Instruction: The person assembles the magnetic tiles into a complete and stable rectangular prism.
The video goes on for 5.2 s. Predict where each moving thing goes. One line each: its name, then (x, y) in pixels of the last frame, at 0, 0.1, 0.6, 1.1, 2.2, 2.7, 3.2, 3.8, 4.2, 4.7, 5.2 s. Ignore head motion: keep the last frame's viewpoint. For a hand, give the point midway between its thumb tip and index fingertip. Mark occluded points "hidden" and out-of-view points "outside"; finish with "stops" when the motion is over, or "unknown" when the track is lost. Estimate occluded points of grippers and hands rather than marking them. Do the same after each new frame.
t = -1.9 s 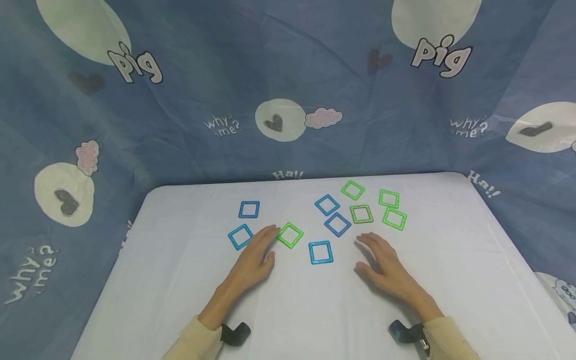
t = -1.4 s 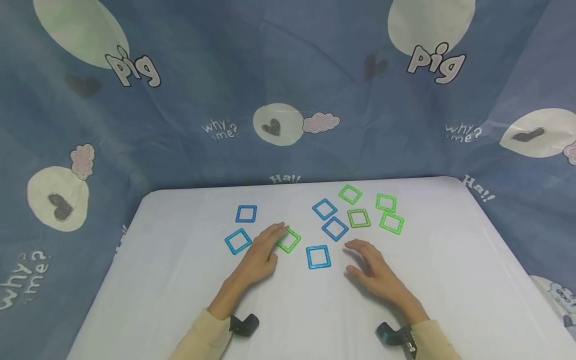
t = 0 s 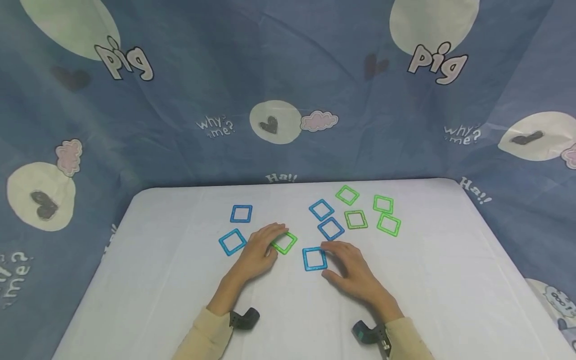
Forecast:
green square magnetic tile: (284, 242) (284, 242) (286, 240) (288, 241) (293, 255) (293, 255) (294, 254) (295, 255) (296, 255) (296, 257) (300, 254)
left hand: (273, 237) (273, 238) (275, 237) (277, 240) (283, 253) (283, 254) (284, 253) (285, 253) (287, 253) (287, 253) (286, 245)

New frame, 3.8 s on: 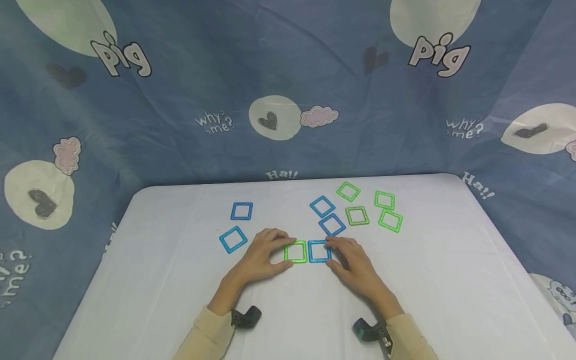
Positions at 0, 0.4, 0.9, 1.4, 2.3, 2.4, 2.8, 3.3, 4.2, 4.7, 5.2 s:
dark blue square magnetic tile: (332, 225) (332, 225) (332, 225) (332, 225) (332, 225) (332, 225) (333, 226) (330, 226) (332, 220) (305, 207) (282, 220)
left hand: (286, 250) (288, 250) (288, 250) (287, 242) (316, 227) (318, 226) (320, 229) (319, 233) (320, 226) (297, 214) (276, 226)

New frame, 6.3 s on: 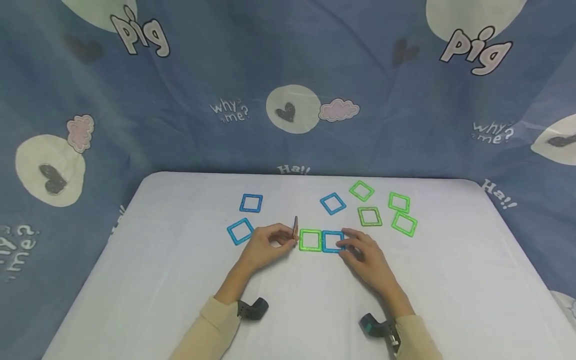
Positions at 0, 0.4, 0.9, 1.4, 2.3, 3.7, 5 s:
right hand: (330, 248) (330, 249) (329, 249) (330, 249) (330, 248) (339, 237) (333, 219)

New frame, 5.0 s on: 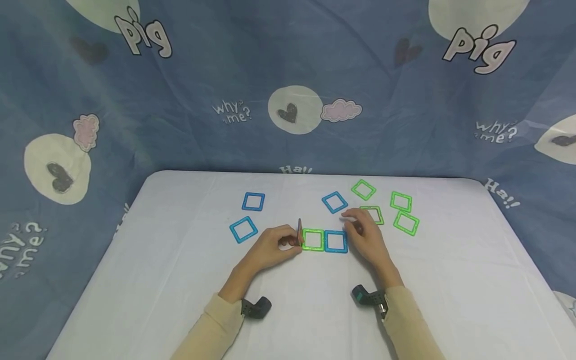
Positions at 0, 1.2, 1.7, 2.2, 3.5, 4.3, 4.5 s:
blue square magnetic tile: (335, 202) (335, 202) (336, 202) (337, 204) (335, 208) (329, 212) (329, 213)
right hand: (334, 218) (330, 206) (331, 206) (332, 207) (334, 208) (330, 210) (330, 211)

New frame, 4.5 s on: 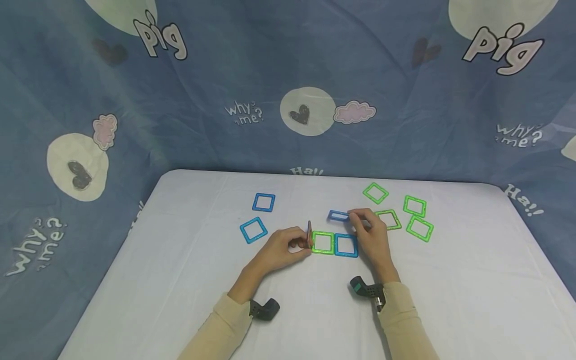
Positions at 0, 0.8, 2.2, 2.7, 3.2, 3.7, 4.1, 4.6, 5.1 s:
blue square magnetic tile: (339, 216) (334, 219) (330, 225) stops
right hand: (341, 213) (336, 217) (331, 220) (330, 221) stops

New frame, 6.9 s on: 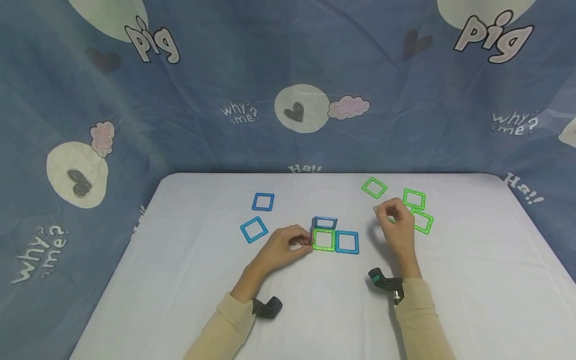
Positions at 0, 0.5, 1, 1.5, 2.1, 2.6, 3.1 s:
right hand: (370, 208) (395, 203) (409, 204) (409, 210) (403, 217) stops

